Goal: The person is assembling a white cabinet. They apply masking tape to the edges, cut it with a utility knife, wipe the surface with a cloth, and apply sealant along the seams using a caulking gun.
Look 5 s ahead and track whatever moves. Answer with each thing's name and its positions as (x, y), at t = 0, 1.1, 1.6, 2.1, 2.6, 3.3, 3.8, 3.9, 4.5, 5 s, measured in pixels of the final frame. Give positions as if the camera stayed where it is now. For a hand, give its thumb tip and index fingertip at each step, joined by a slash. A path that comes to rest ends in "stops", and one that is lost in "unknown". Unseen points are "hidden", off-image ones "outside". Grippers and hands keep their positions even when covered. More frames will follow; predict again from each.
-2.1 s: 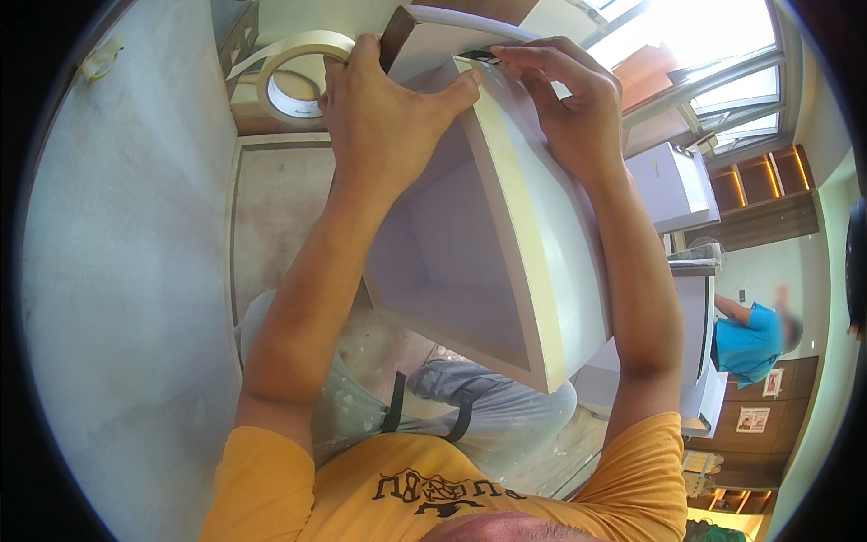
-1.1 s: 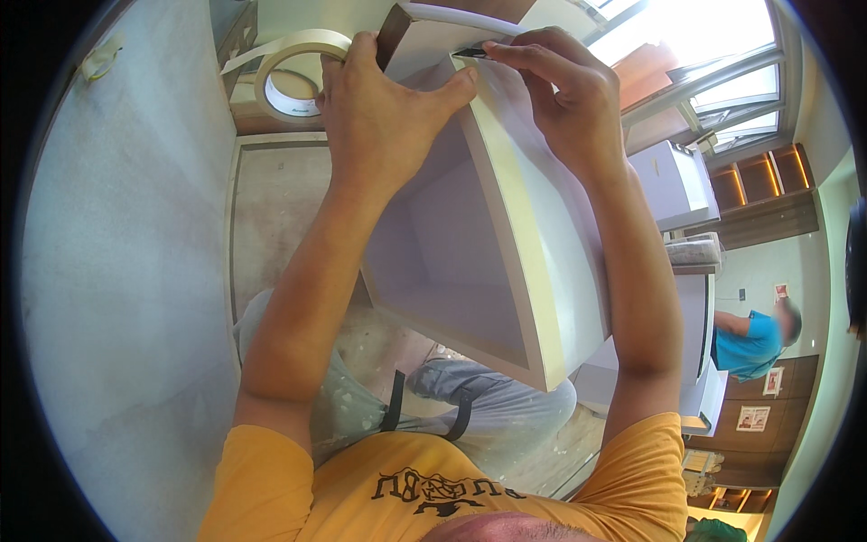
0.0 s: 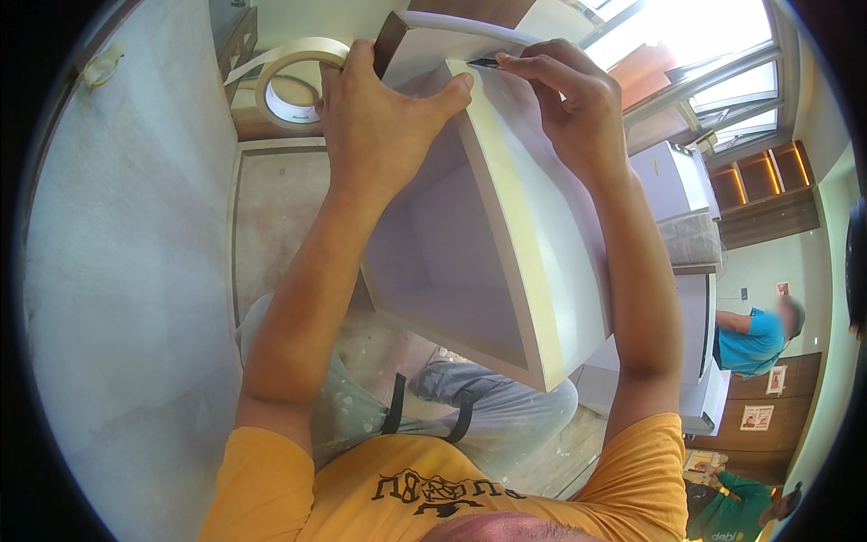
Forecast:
roll of masking tape: (302, 87) (302, 86) (302, 86) (302, 88) (302, 88) (302, 87) (303, 69) (303, 69) (306, 67) (309, 55)
left hand: (466, 88)/(386, 57) (461, 89)/(383, 60) (463, 89)/(382, 57) (464, 90)/(382, 55) (464, 89)/(384, 56) (464, 87)/(390, 57) (448, 58)/(386, 55) (449, 57)/(391, 55) (448, 54)/(396, 47) (441, 51)/(406, 43)
right hand: (531, 74)/(503, 60) (530, 81)/(512, 64) (528, 86)/(510, 70) (520, 88)/(503, 72) (530, 81)/(511, 67) (526, 80)/(506, 65) (517, 81)/(498, 64) (518, 80)/(498, 63) (515, 78)/(495, 58) (519, 72)/(508, 58)

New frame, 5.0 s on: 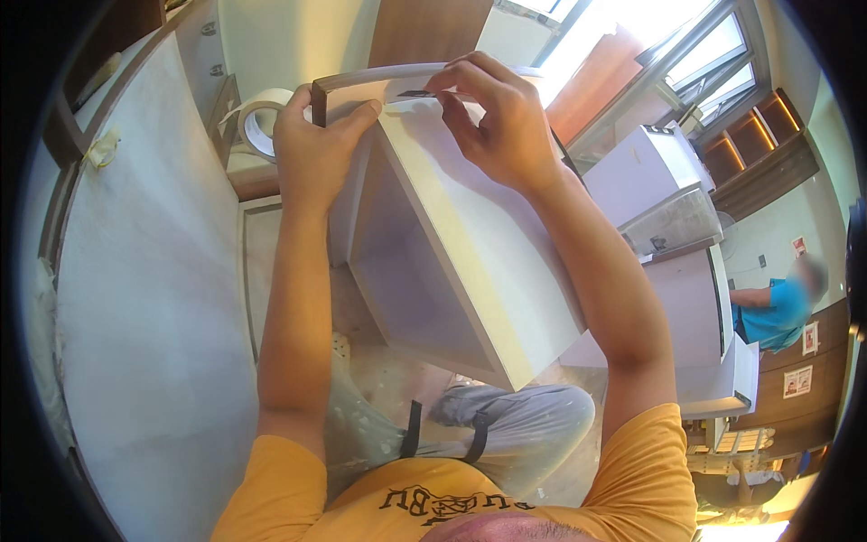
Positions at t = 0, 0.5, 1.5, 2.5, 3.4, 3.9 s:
small black utility blade: (415, 93) (403, 100) (396, 102) (401, 102) (393, 106) (390, 94)
left hand: (377, 99)/(350, 98) (376, 102)/(347, 100) (373, 101)/(349, 94) (366, 102)/(346, 90) (370, 104)/(350, 92) (357, 95)/(334, 95)
right hand: (448, 99)/(433, 90) (430, 107)/(420, 94) (421, 109)/(408, 96) (430, 107)/(415, 94) (424, 110)/(410, 98) (420, 111)/(407, 91)

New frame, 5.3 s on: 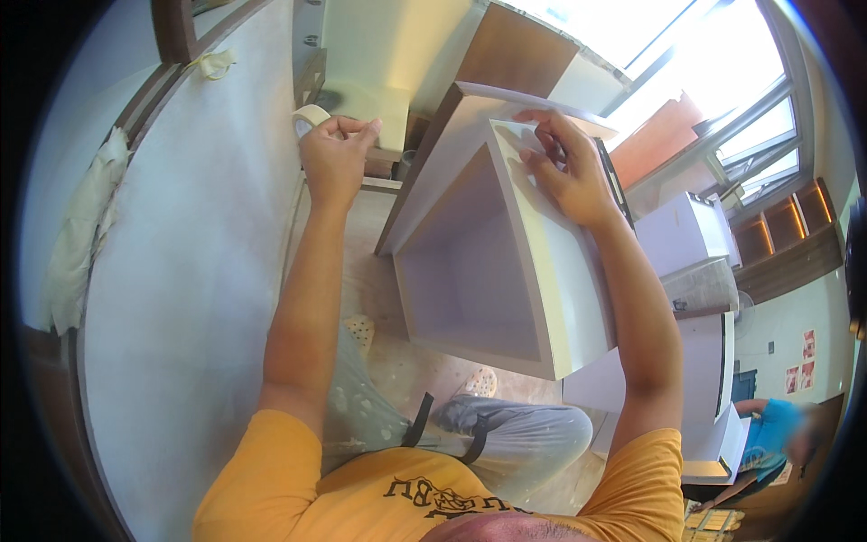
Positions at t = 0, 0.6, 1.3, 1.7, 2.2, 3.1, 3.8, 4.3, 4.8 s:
roll of masking tape: (310, 123) (317, 136) hidden hidden hidden hidden (86, 129) stops
small black utility blade: hidden hidden hidden hidden hidden (628, 465) (97, 92) hidden hidden
left hand: (377, 119)/(367, 131) (387, 141)/(375, 135) (376, 162)/(367, 159) (349, 198)/(341, 189) (215, 13)/outside (565, 476)/(582, 451) (88, 100)/(81, 110) unknown
right hand: (518, 163)/(508, 122) (464, 120)/(457, 105) unknown

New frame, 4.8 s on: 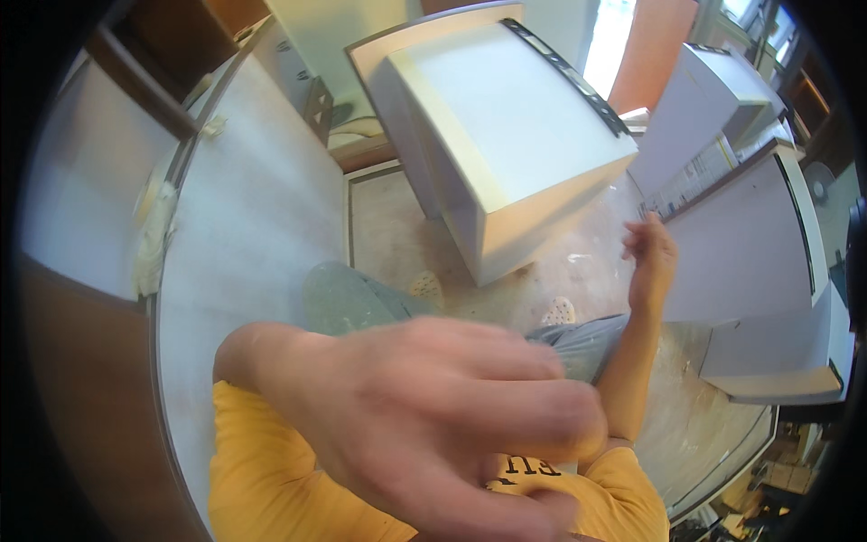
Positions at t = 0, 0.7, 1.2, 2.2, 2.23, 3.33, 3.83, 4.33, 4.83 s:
white drawer with brown front panel: (488, 135) (488, 143) (534, 117) (545, 178) (538, 176) (548, 153) stops
crumpled off-white cloth: (154, 244) (154, 244) (154, 244) (154, 244) (154, 244) (154, 244) (145, 218) (481, 192) (342, 247)
left hand: (504, 463)/(512, 490) (380, 83)/(380, 89) (361, 91)/(361, 92) (361, 151)/(355, 146) (355, 161)/(350, 158) (184, 169)/(180, 166) (136, 212)/(124, 208) (362, 228)/(378, 158) (446, 273)/(458, 220)
right hand: (653, 217)/(633, 219) (643, 190)/(637, 162) (626, 123)/(632, 109) (679, 252)/(674, 227) (674, 287)/(671, 264) (602, 423)/(603, 424) (677, 377)/(681, 373) (426, 337)/(448, 190) (320, 394)/(308, 199)

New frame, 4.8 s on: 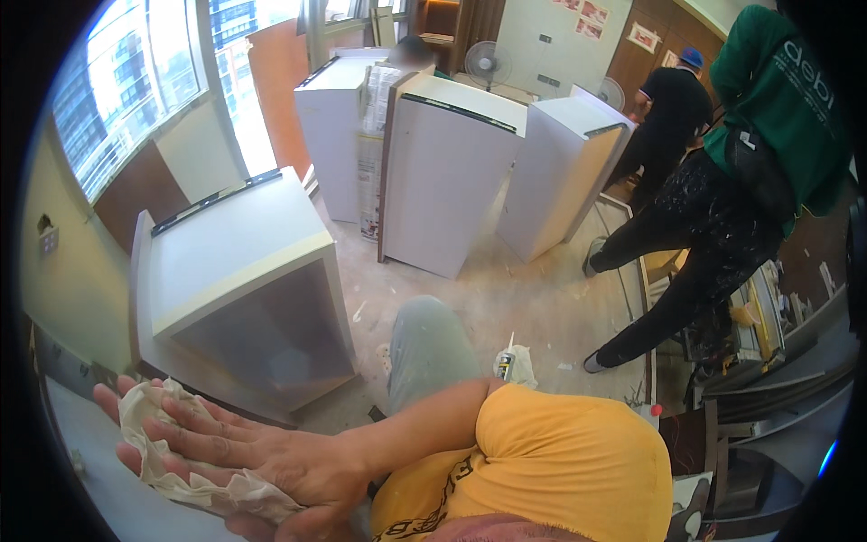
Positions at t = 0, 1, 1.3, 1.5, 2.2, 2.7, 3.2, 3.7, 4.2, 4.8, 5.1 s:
crumpled off-white cloth: (190, 461) (232, 509) (223, 374) (202, 394) (214, 476) (251, 462) hidden hidden hidden hidden hidden
left hand: (257, 423)/(236, 386) (219, 504)/(161, 489) (322, 472)/(296, 433) (237, 489)/(226, 444) (201, 498)/(198, 465) (255, 476)/(243, 449) unknown
right hand: outside/(147, 445) outside/(208, 503) (235, 390)/(165, 351) (196, 365)/(170, 348) (277, 528)/(245, 504) (278, 460)/(241, 427) (300, 494)/(282, 471) outside outside (483, 309)/(492, 313) (513, 378)/(519, 381)

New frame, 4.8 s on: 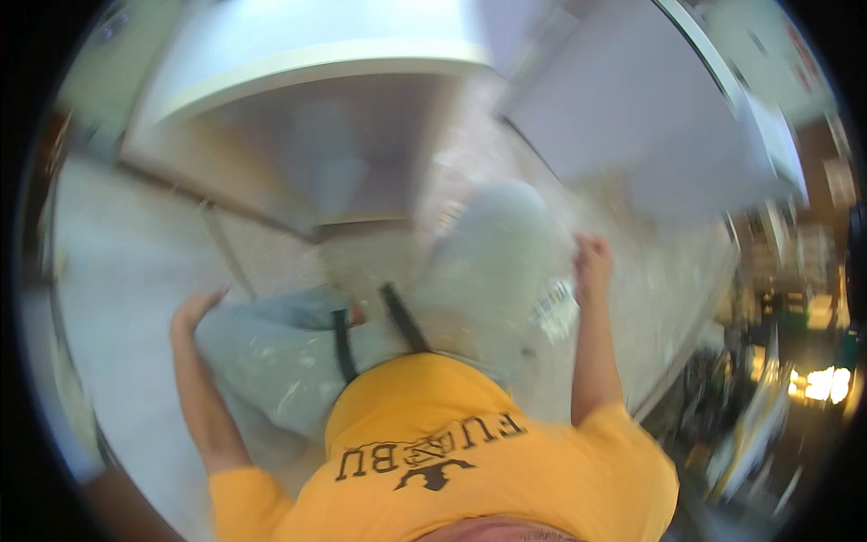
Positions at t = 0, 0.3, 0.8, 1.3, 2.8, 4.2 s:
caulking gun with sealant tube: (558, 295) (558, 295) (561, 303) (685, 265) (182, 311) (215, 230)
left hand: (220, 287)/(222, 291) (204, 278)/(196, 301) (192, 285)/(186, 304) (441, 318)/(423, 206) (205, 361)/(207, 228) (243, 232)/(212, 149)
right hand: (577, 236)/(583, 246) (551, 312)/(553, 317) (513, 313)/(529, 322) (608, 262)/(614, 225) unknown

